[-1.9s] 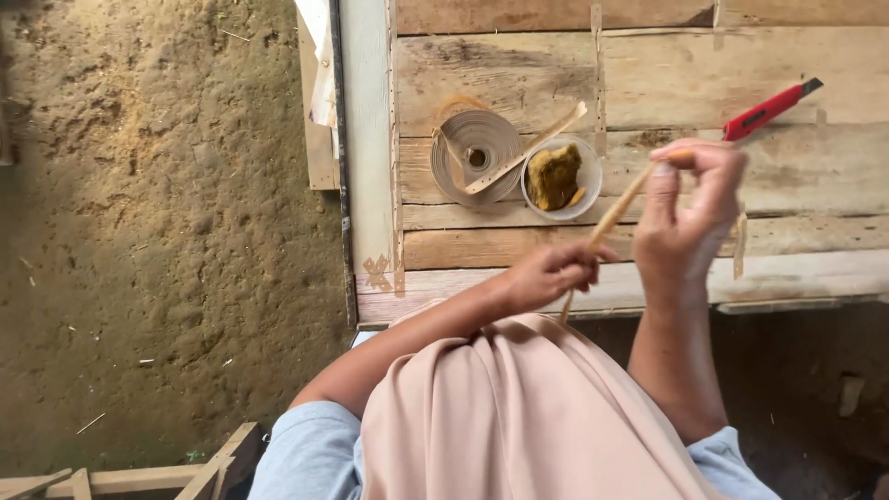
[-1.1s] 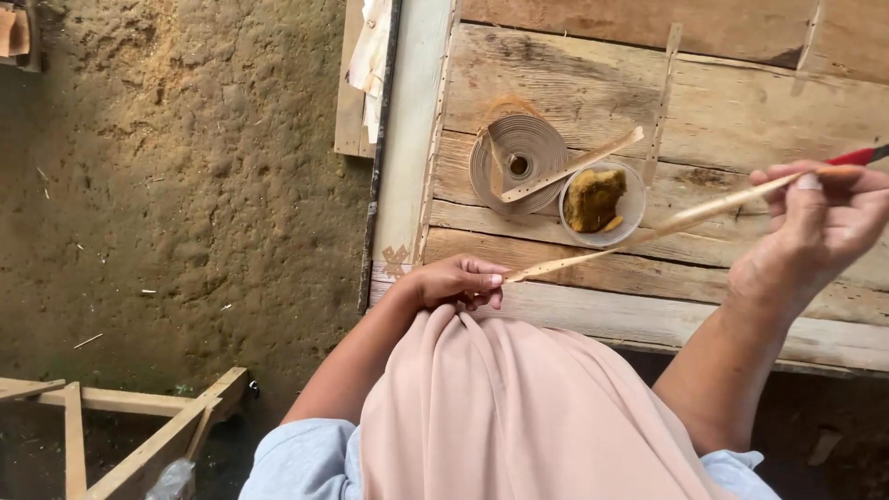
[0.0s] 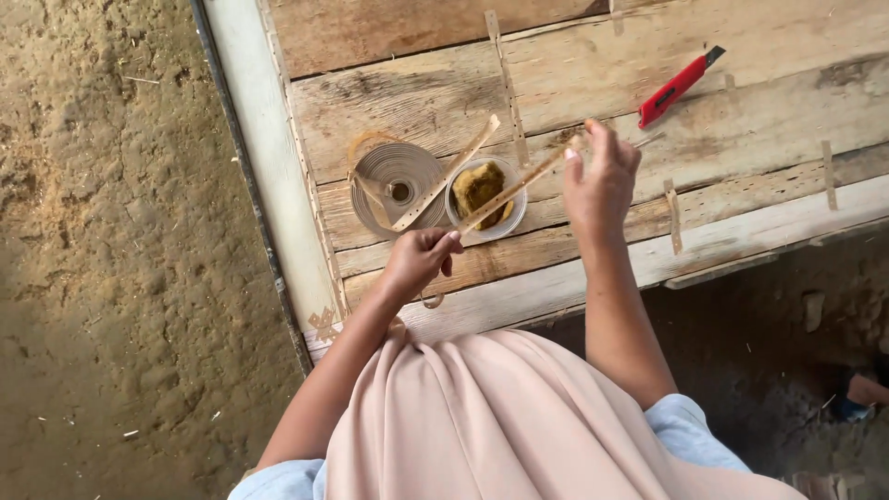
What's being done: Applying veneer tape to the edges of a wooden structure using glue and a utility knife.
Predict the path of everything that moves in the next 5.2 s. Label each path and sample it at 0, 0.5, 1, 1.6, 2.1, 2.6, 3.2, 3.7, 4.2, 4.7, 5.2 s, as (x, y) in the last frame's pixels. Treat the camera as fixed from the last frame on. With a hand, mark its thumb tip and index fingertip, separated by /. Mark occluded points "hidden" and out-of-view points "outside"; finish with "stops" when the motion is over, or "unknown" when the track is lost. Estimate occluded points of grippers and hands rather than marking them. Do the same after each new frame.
strip of brown perforated veneer tape: (508, 193) (478, 209) (433, 219) (416, 270) (433, 282) (409, 305) (363, 305) (434, 270) (356, 329) (418, 284) (501, 198)
left hand: (456, 237)/(463, 254) (464, 215)/(467, 237) (444, 236)/(454, 280) (423, 313)/(419, 269) (310, 321)/(317, 319) (335, 320)/(317, 325) (323, 273)/(325, 271) (420, 213)/(414, 212) (338, 266)/(329, 265) (360, 219)/(363, 223) (437, 165)/(433, 166)
right hand: (574, 156)/(588, 126) (488, 242)/(468, 194) (489, 245)/(464, 195) (400, 171)/(387, 165) (441, 211)/(448, 209) (351, 288)/(357, 291) (343, 299)/(345, 307) (430, 282)/(430, 288) (357, 346)/(360, 353) (446, 315)/(443, 307) (526, 226)/(519, 206)

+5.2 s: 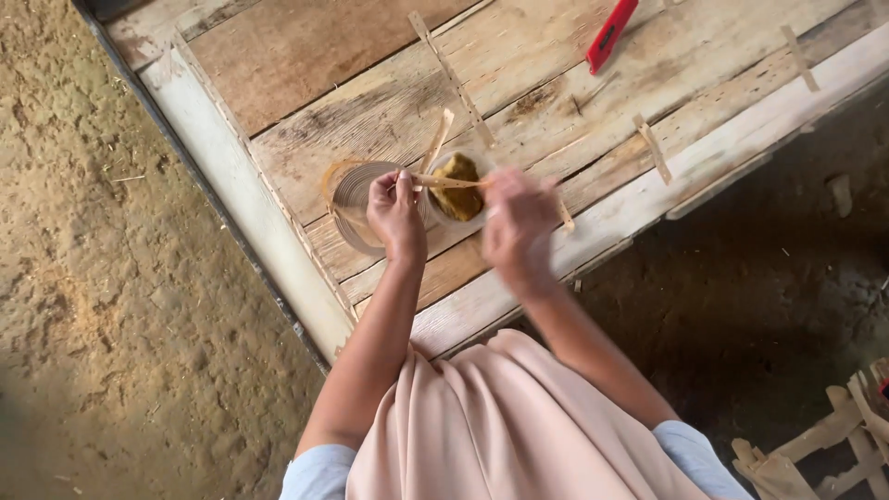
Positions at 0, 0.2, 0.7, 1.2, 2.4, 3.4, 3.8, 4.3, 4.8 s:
strip of brown perforated veneer tape: (472, 183) (485, 174) (458, 156) (417, 214) (365, 354) (374, 357) (376, 361) (375, 320) (420, 330)
left hand: (404, 171)/(401, 174) (402, 168)/(400, 170) (388, 175)/(389, 172) (388, 208)/(390, 203) (334, 293)/(323, 293) (370, 340)/(351, 300) (378, 358)/(351, 299) (378, 358)/(348, 299) (377, 359)/(325, 299)
right hand: (502, 203)/(490, 187) (435, 218)/(434, 179) (428, 211)/(442, 162) (423, 233)/(420, 203) (372, 371)/(371, 379) (372, 364)/(374, 377) (372, 360)/(374, 374) (355, 332)/(364, 319) (341, 322)/(363, 285)

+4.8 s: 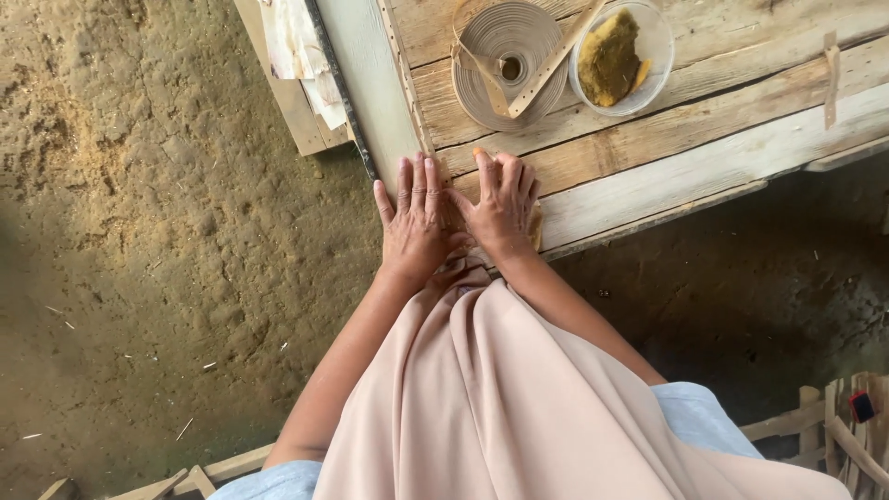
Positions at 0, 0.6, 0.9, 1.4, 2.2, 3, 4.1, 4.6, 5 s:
strip of brown perforated veneer tape: (535, 222) (536, 201) (545, 213) (551, 212) (560, 211) (558, 205) (488, 231) (464, 229) (405, 229)
left hand: (466, 246)/(430, 162) (468, 248)/(437, 162) (466, 253)/(444, 166) (442, 170)/(430, 148) (487, 144)/(464, 99) (445, 85)/(406, 53) (515, 245)/(494, 201) (432, 211)/(431, 204) (387, 195)/(386, 186)
right hand: (442, 193)/(481, 154) (445, 181)/(478, 153) (453, 222)/(472, 162) (511, 222)/(508, 189) (556, 192)/(534, 177) (550, 195)/(527, 183) (501, 234)/(494, 191) (487, 245)/(482, 235) (531, 224)/(534, 203)

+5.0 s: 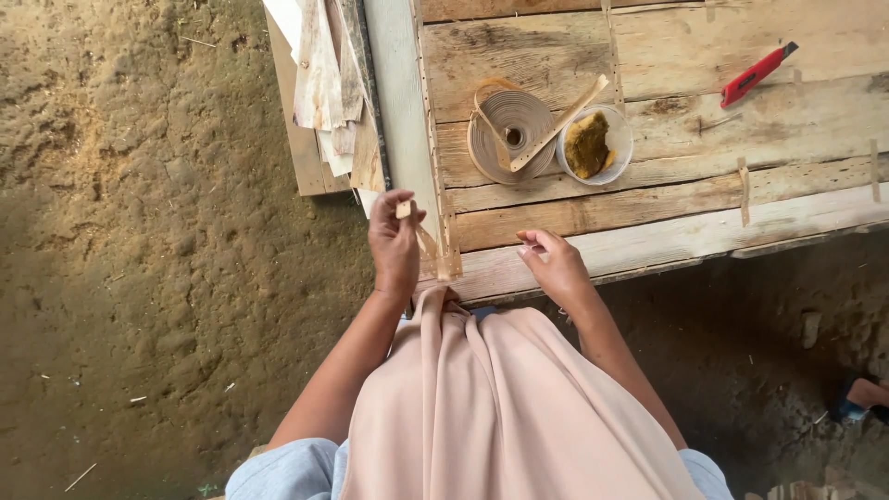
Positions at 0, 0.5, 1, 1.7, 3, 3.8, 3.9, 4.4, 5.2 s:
strip of brown perforated veneer tape: (421, 233) (401, 220) (322, 261) (320, 250) (623, 121) (639, 132) (648, 140) (641, 167) (637, 172)
left hand: (411, 203)/(413, 195) (398, 226)/(388, 189) (397, 225)/(379, 180) (403, 201)/(396, 158) (590, 150)/(583, 144) (629, 136)/(636, 112) (640, 140)/(647, 117) (629, 132)/(624, 87) (577, 186)/(605, 127)
right hand: (520, 253)/(523, 237) (436, 237)/(430, 222) (410, 244)/(395, 224) (415, 228)/(424, 204) (599, 184)/(596, 135) (636, 172)/(609, 132) (656, 146)/(646, 103) (647, 168)/(645, 175) (624, 144)/(615, 153)

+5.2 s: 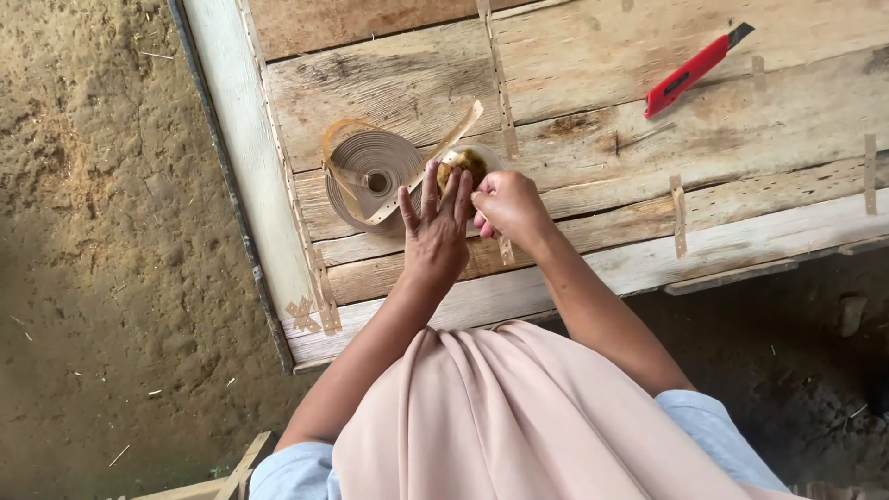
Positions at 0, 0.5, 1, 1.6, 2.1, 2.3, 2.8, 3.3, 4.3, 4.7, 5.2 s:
strip of brown perforated veneer tape: (496, 229) (498, 235) (516, 270) (484, 342) (541, 345) (558, 334) (526, 295) (501, 248) (508, 265) (511, 286) (513, 296)
clear plastic tub with yellow sponge: (464, 176) (464, 176) (464, 176) (464, 176) (464, 176) (464, 176) (483, 161) stops
left hand: (447, 237)/(465, 174) (443, 243)/(470, 178) (469, 261)/(473, 219) (483, 358)/(495, 320) (535, 348)/(533, 309) (513, 322)/(508, 301) (476, 212)/(454, 190) (457, 253)/(476, 227) (480, 255)/(508, 228) (486, 258)/(508, 229) (509, 251)/(509, 227)
right hand: (477, 198)/(473, 206) (503, 241)/(498, 246) (523, 275)/(519, 271) (477, 364)/(489, 344) (538, 324)/(531, 324) (565, 315)/(554, 315) (524, 299)/(517, 303) (499, 251)/(491, 256) (508, 278)/(503, 273) (510, 291)/(508, 301) (508, 292)/(509, 302)

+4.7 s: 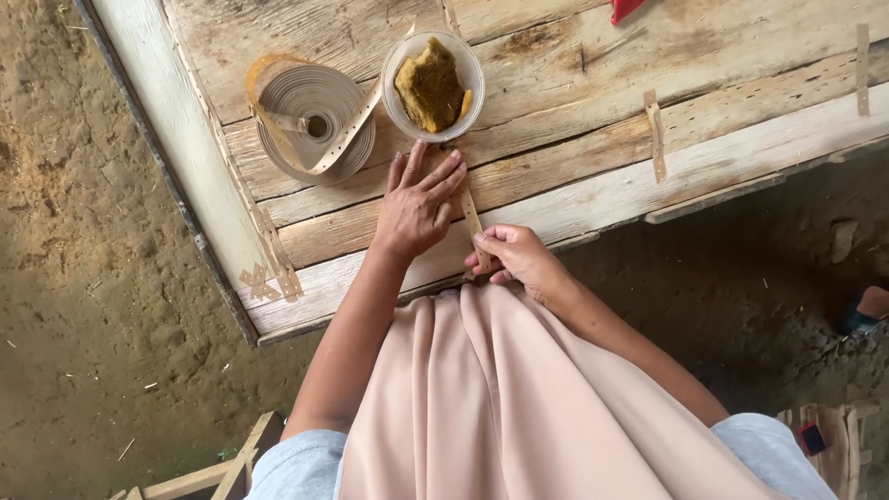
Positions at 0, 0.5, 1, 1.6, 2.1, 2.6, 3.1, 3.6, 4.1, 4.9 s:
strip of brown perforated veneer tape: (475, 229) (479, 241) (480, 249) (510, 192) (537, 138) (544, 98) (545, 117) (539, 182) (580, 148) (576, 147)
left hand: (445, 201)/(466, 167) (470, 192)/(467, 164) (480, 225)/(465, 165) (458, 228)/(465, 168) (485, 242)/(433, 159) (486, 240)/(436, 157) (484, 246)/(444, 157) (448, 210)/(454, 174) (533, 168)/(543, 129) (537, 154)/(558, 119)
right hand: (474, 235)/(473, 247) (473, 237)/(476, 249) (474, 238)/(476, 247) (447, 251)/(448, 240) (456, 193)/(496, 139) (442, 158)/(499, 108) (458, 205)/(493, 131) (487, 238)/(500, 201) (537, 187)/(547, 162) (544, 182)/(546, 162)

